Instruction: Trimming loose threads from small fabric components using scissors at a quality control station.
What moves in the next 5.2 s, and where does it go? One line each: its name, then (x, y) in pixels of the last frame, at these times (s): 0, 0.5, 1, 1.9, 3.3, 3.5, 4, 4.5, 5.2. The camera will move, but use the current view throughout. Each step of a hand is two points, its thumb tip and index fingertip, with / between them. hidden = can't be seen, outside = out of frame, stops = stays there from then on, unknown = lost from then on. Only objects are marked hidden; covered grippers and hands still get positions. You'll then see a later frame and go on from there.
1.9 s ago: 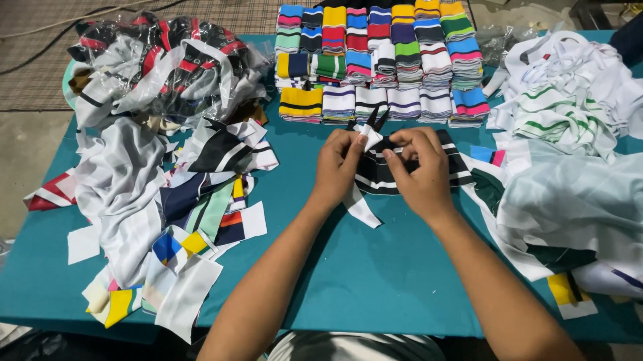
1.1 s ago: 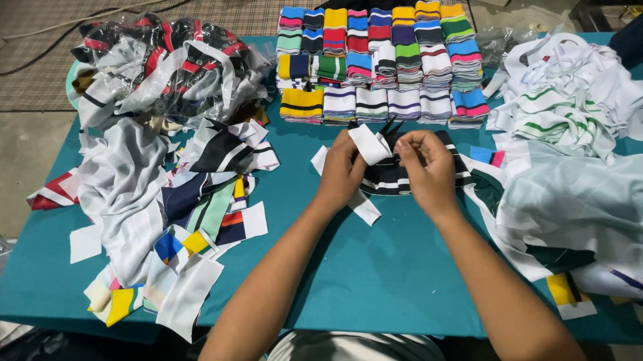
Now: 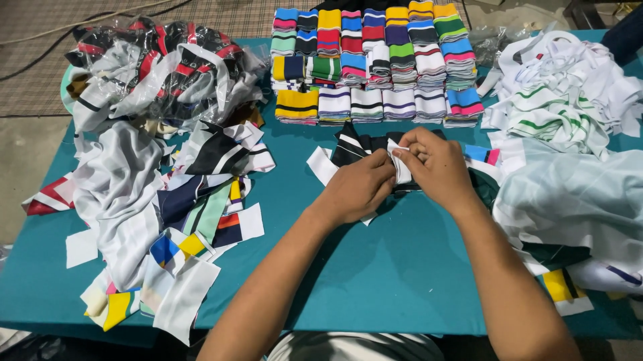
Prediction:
red-handled thread snips: (392, 160) (397, 164) (401, 168) (378, 145) (368, 134) (375, 139) (376, 139) (378, 144) (374, 139)
small white fabric strip: (399, 162) (403, 161) (407, 169) (383, 149) (375, 146) (378, 148) (382, 148) (375, 150) (370, 142)
left hand: (397, 179)/(390, 185) (398, 181)/(397, 179) (404, 192)/(416, 166) (371, 143)/(371, 136) (357, 136)/(355, 136) (366, 142)/(364, 140) (364, 143)/(364, 139) (370, 146)/(366, 143) (364, 141)/(368, 136)
right hand: (400, 150)/(400, 149) (409, 148)/(409, 145) (407, 154)/(408, 152) (384, 154)/(383, 171) (382, 151)/(383, 158) (382, 152)/(384, 157) (388, 151)/(389, 151) (381, 154)/(384, 165) (386, 153)/(390, 139)

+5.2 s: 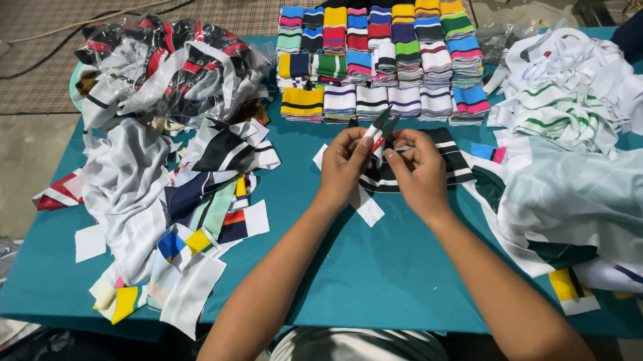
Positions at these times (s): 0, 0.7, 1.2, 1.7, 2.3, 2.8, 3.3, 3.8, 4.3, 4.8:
red-handled thread snips: (379, 137) (389, 142) (393, 138) (393, 136) (386, 134) (389, 142) (419, 138) (399, 163) (403, 161) (408, 161)
small white fabric strip: (375, 140) (381, 144) (383, 144) (382, 142) (379, 140) (381, 139) (411, 142) (399, 171) (392, 172) (391, 173)
left hand: (369, 139)/(373, 134) (383, 147)/(380, 137) (381, 146)/(385, 136) (380, 146)/(384, 135) (380, 154)/(376, 122) (369, 143)/(376, 138) (357, 134)/(352, 129) (393, 170)/(388, 160) (380, 175)/(380, 168) (373, 164)/(362, 159)
right hand: (391, 151)/(395, 137) (401, 144)/(410, 152) (404, 142)/(410, 146) (394, 146)/(394, 147) (401, 142)/(394, 145) (390, 146)/(376, 141) (419, 126)/(413, 130) (391, 172)/(392, 160) (410, 157)/(392, 163) (412, 153)/(397, 171)

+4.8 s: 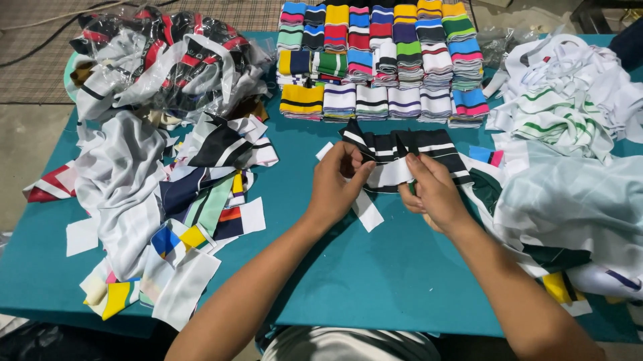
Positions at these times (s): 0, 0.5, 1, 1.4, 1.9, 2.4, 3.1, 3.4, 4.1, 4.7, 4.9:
red-handled thread snips: (407, 162) (393, 166) (386, 172) (401, 159) (402, 159) (397, 164) (386, 172) (401, 159) (429, 157) (418, 157) (420, 159)
small white fabric strip: (390, 173) (391, 173) (379, 180) (397, 170) (388, 177) (391, 169) (380, 180) (391, 170) (417, 150) (408, 161) (407, 163)
long white fabric strip: (362, 204) (362, 204) (362, 204) (362, 204) (362, 204) (362, 204) (362, 204) (362, 204) (357, 192) (329, 153) (359, 127)
left hand: (371, 164)/(361, 159) (398, 184)/(395, 178) (400, 188)/(395, 187) (377, 174)/(379, 163) (361, 165)/(365, 155) (392, 181)/(393, 174) (399, 188)/(393, 190) (375, 173)/(379, 160) (350, 165)/(324, 151) (306, 121)/(312, 129) (353, 91)/(354, 95)
right hand: (411, 154)/(395, 171) (406, 162)/(395, 161) (399, 165)/(380, 163) (408, 157)/(391, 160) (408, 157)/(391, 161) (400, 165)/(394, 173) (397, 169)/(386, 166) (410, 154)/(389, 162) (432, 141)/(421, 144) (422, 148)/(402, 159) (422, 151)/(407, 157)

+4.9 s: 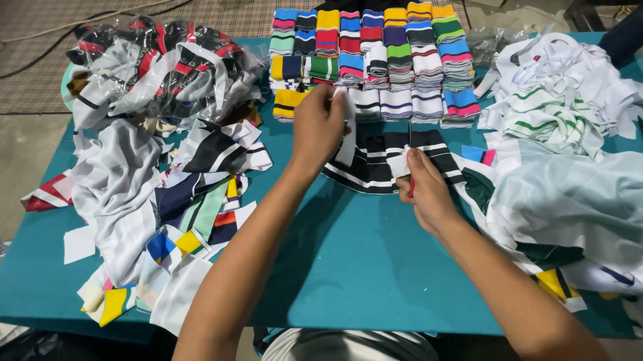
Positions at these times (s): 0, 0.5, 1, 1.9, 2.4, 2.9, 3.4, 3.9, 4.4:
red-handled thread snips: (411, 160) (412, 160) (433, 135) (416, 154) (407, 149) (405, 164) (398, 161) (397, 163) (414, 160)
small white fabric strip: (399, 164) (402, 161) (423, 148) (414, 154) (406, 162) (397, 169) (391, 165) (388, 168) (403, 165)
black fabric piece with white stripes: (386, 160) (398, 165) (371, 158) (343, 152) (332, 154) (323, 149) (311, 144) (307, 149) (317, 153)
left hand: (342, 95)/(344, 99) (406, 138)/(389, 129) (322, 143)/(321, 152) (385, 193)/(371, 198) (386, 192)/(369, 198) (377, 163)/(378, 176) (347, 146)/(347, 168) (337, 139)/(338, 142) (373, 166)/(391, 206)
right hand: (413, 152)/(399, 159) (415, 149)/(399, 159) (431, 141)/(424, 153) (407, 156)/(418, 158) (408, 151)/(414, 170) (410, 151)/(394, 181) (408, 153)/(377, 164) (405, 153)/(375, 166) (426, 153)/(388, 157)

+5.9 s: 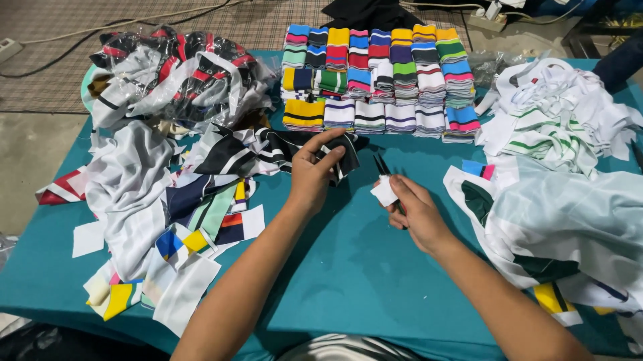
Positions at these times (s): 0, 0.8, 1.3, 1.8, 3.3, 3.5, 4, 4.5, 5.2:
red-handled thread snips: (386, 178) (383, 195) (386, 195) (388, 195) (389, 191) stops
small white fabric strip: (385, 192) (377, 203) (380, 202) (381, 203) (382, 203) (381, 202) (381, 201) stops
black fabric piece with white stripes: (306, 150) (317, 151) (321, 152) stops
left hand: (346, 147)/(342, 125) (364, 167)/(357, 137) (372, 173)/(362, 136) (371, 169)/(359, 131) (368, 168)/(357, 131) (369, 168)/(357, 131) (370, 168)/(357, 129) (373, 172)/(363, 133) (373, 177)/(365, 136)
right hand: (392, 176)/(379, 186) (386, 185)/(376, 210) (389, 185)/(381, 210) (390, 183)/(381, 211) (392, 175)/(376, 202) (391, 178)/(378, 204) (388, 177)/(373, 198) (389, 179)/(374, 188) (388, 179)/(372, 186)

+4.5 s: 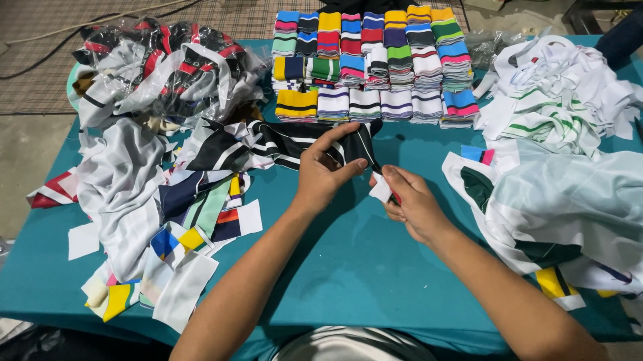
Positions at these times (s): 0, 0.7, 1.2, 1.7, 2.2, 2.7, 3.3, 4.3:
black fabric piece with white stripes: (313, 141) (315, 142) (316, 143) (318, 143) (321, 144) (321, 144) (324, 145) (327, 146)
left hand: (368, 162)/(356, 122) (368, 167)/(358, 125) (371, 168)/(361, 127) (374, 171)/(363, 127) (379, 176)/(370, 130) (382, 178)/(371, 131) (384, 183)/(375, 133) (386, 188)/(379, 132)
right hand: (385, 168)/(370, 178) (384, 169)/(368, 176) (385, 167)/(369, 178) (387, 167)/(370, 181) (387, 167)/(371, 182) (388, 165)/(377, 190) (391, 164)/(378, 189) (393, 162)/(386, 190)

